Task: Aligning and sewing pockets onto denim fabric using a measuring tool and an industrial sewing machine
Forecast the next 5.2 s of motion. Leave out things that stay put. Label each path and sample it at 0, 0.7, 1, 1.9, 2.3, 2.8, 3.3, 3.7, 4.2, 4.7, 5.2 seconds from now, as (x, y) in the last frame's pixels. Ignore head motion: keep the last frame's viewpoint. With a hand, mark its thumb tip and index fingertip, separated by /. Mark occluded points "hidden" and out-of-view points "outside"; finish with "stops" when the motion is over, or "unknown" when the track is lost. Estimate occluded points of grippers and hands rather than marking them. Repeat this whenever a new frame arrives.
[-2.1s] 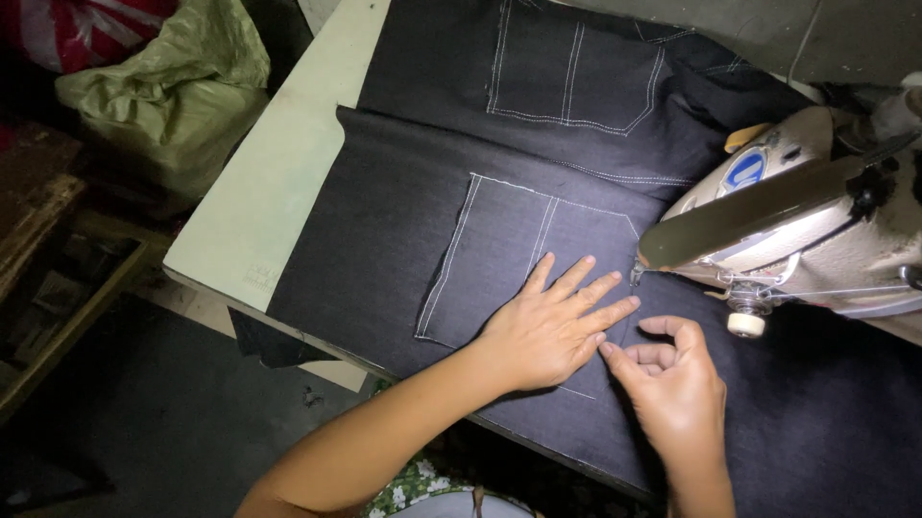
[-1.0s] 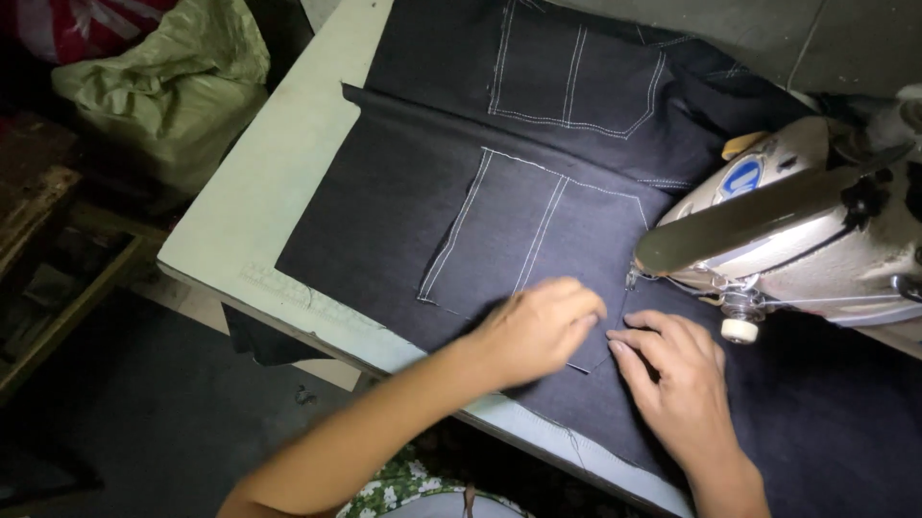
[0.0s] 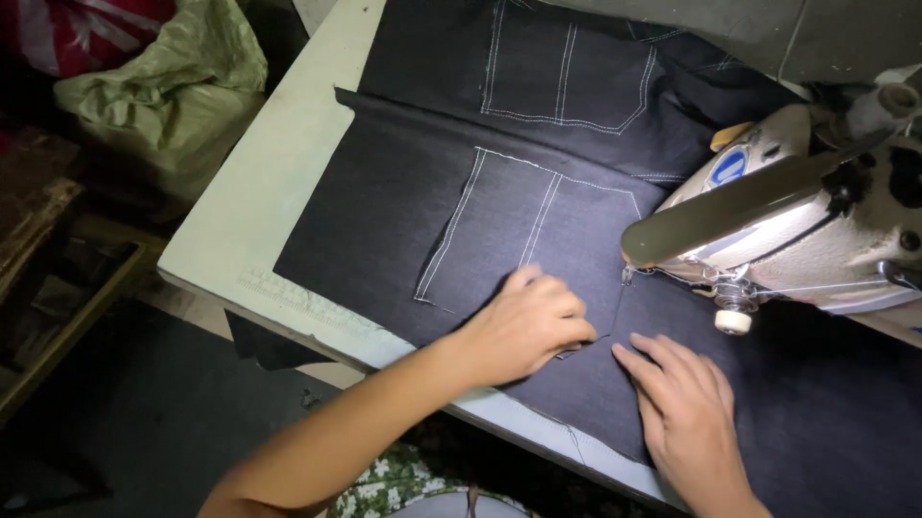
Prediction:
dark denim garment with white-stitched pockets: (559, 206) (564, 173) (562, 167) (562, 167) (559, 167) (650, 331) (657, 319) (576, 188) stops
narrow stitched denim strip: hidden hidden hidden hidden hidden hidden hidden outside (664, 407) (684, 376) (672, 375)
left hand: (577, 343)/(584, 341) (586, 300)/(600, 295) (589, 284)/(603, 281) (589, 276)/(608, 271) (588, 273)/(604, 270) (599, 291)/(619, 282) (584, 293)/(636, 283) (615, 450)/(707, 445) (596, 346)/(602, 318) (575, 319)/(597, 340) (568, 331)/(578, 308)
right hand: (642, 383)/(617, 353) (663, 347)/(640, 310) (733, 318)/(738, 363) (805, 418)/(838, 405) (856, 442)/(915, 437) outside outside outside (705, 464)/(706, 436) (789, 419)/(770, 407) (800, 435)/(786, 426)

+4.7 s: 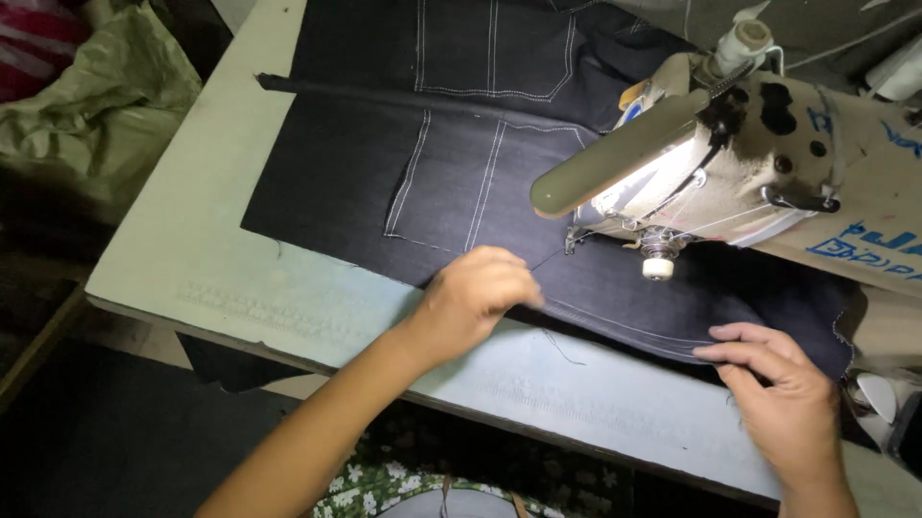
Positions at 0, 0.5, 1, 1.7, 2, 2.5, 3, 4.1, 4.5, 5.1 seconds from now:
dark denim garment with white-stitched pockets: (504, 158) (504, 158) (504, 158) (504, 158) (504, 158) (499, 151) (498, 142) (499, 142) (499, 141) (501, 148)
narrow stitched denim strip: (622, 331) (614, 336) (597, 328) (593, 388) (591, 387) (629, 332) (604, 278) (625, 259) (623, 259) (629, 269)
left hand: (513, 289)/(535, 305) (511, 303)/(520, 279) (508, 303)/(514, 299) (475, 340)/(492, 356) (494, 359)/(506, 360) (523, 267)/(531, 261) (513, 246)/(524, 265) (507, 246)/(518, 268) (517, 252)/(547, 243) (532, 253)/(538, 247)
right hand: (722, 360)/(704, 351) (735, 374)/(721, 367) (568, 328)/(571, 282) (725, 428)/(708, 422) (706, 429)/(700, 407) (628, 328)/(623, 325) (612, 265)/(613, 264) (581, 239)/(590, 240) (583, 237)/(591, 247) (690, 284)/(692, 274)

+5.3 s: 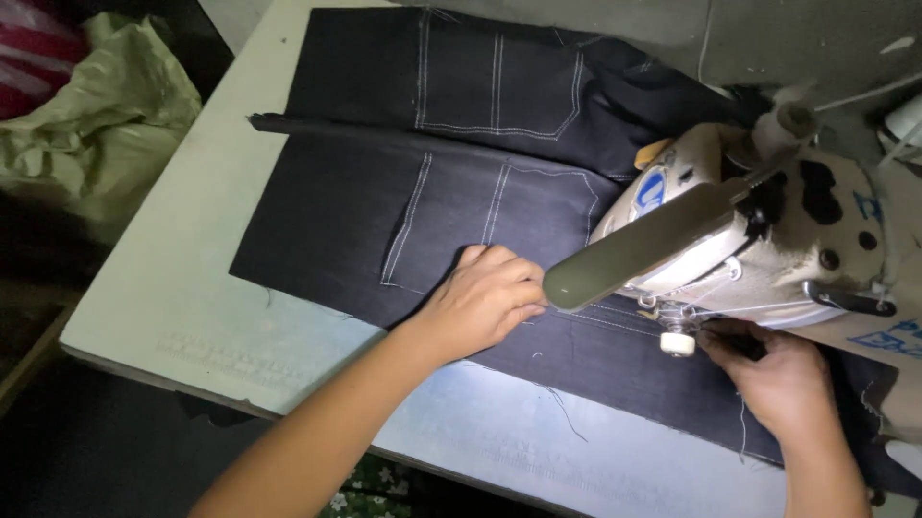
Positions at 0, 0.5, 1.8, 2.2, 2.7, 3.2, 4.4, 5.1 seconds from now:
dark denim garment with white-stitched pockets: (507, 194) (499, 193) (511, 185) (505, 190) (435, 256) (442, 227) (430, 230) (431, 226)
narrow stitched denim strip: (641, 321) (706, 346) (645, 323) (642, 321) (603, 306) (603, 306) (601, 305) (590, 311)
left hand: (538, 309)/(538, 312) (523, 286)/(541, 288) (443, 175)/(463, 160) (437, 183)/(454, 176) (406, 337)/(398, 335) (513, 318)/(528, 260) (543, 337)/(543, 347) (552, 335)/(547, 335)
right hand: (704, 340)/(710, 336) (566, 321)/(568, 318) (745, 393)/(730, 374) (672, 375)/(686, 352) (694, 293)/(704, 335) (675, 274)/(675, 272) (585, 344)/(581, 326) (617, 322)/(602, 314)

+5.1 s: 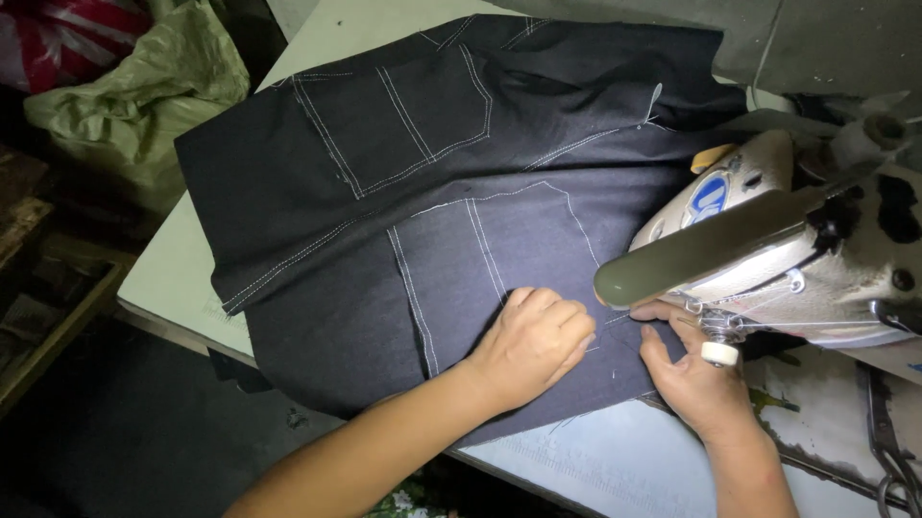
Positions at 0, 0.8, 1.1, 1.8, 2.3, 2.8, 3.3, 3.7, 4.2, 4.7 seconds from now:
left hand: (585, 336)/(580, 335) (571, 340)/(592, 335) (571, 338)/(581, 344) (591, 368)/(576, 347) (562, 333)/(566, 361) (558, 324)/(585, 320) (560, 331)/(584, 334) (545, 343)/(568, 336) (549, 365)/(540, 357) (562, 364)/(550, 344)
right hand: (652, 329)/(638, 319) (615, 329)/(616, 324) (612, 329)/(616, 324) (615, 345)/(611, 329) (620, 336)/(616, 315) (612, 343)/(605, 351) (600, 324)/(624, 309) (610, 336)/(603, 329) (611, 348)/(604, 327) (608, 346)/(601, 324)

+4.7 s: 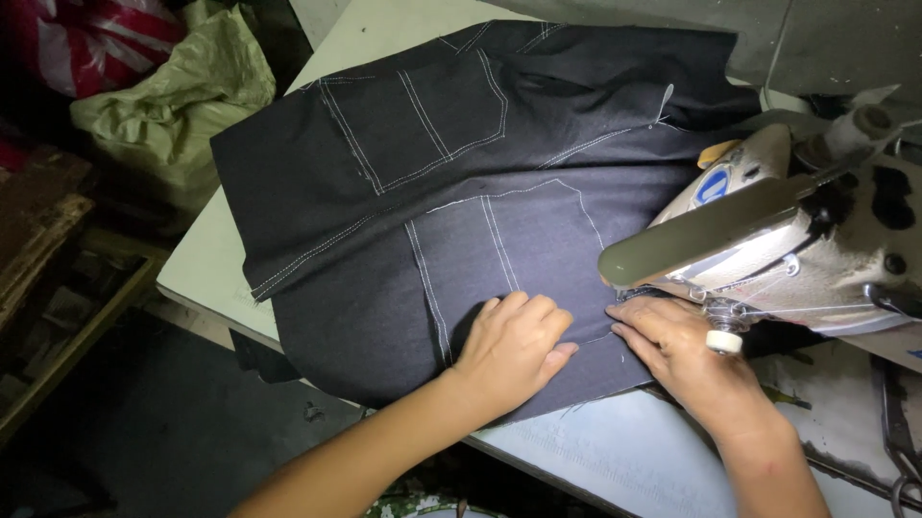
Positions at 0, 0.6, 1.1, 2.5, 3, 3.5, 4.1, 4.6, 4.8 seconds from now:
dark denim garment with white-stitched pockets: (490, 213) (490, 213) (488, 213) (486, 213) (487, 212) (497, 192) (502, 189) stops
left hand: (571, 351)/(559, 331) (576, 346)/(560, 330) (546, 334)/(565, 332) (572, 331)/(589, 314) (547, 314)/(599, 322) (548, 288)/(606, 297) (549, 272)/(604, 287) (550, 270)/(601, 281) (481, 173)/(531, 155)
right hand: (615, 332)/(609, 311) (621, 322)/(609, 308) (623, 333)/(607, 317) (605, 312)/(624, 315) (675, 344)/(645, 341) (693, 331)/(665, 326) (700, 340)/(673, 332) (696, 340)/(673, 332) (707, 342)/(688, 328)

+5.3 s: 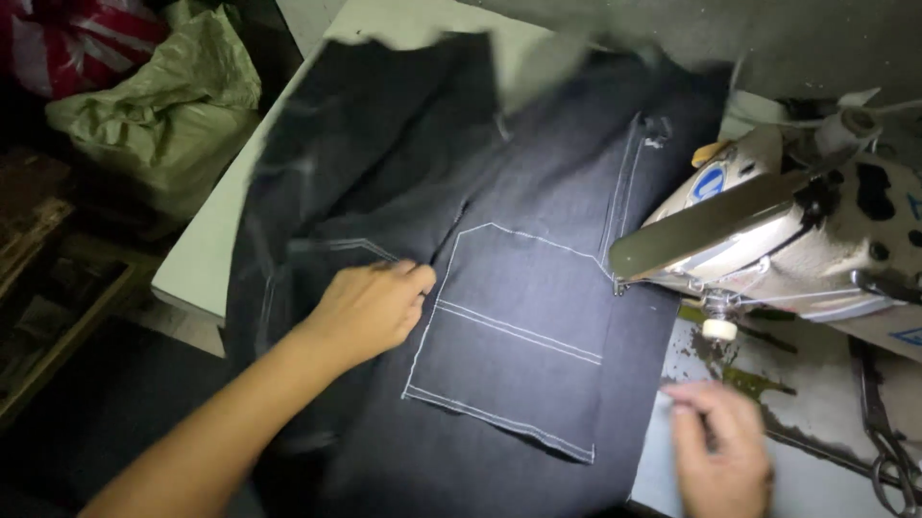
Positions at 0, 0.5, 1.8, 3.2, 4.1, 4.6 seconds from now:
dark denim garment with white-stitched pockets: (468, 252) (461, 262) (466, 237) (449, 234) (459, 244) (458, 244)
left hand: (411, 298)/(415, 295) (582, 381)/(598, 329) (579, 316)/(605, 287) (527, 273)/(529, 221) (569, 424)/(583, 416) (573, 413)/(563, 421)
right hand: (687, 407)/(671, 393) (585, 421)/(615, 405) (581, 384)/(588, 370) (573, 387)/(585, 369) (627, 427)/(613, 410) (591, 435)/(589, 427)

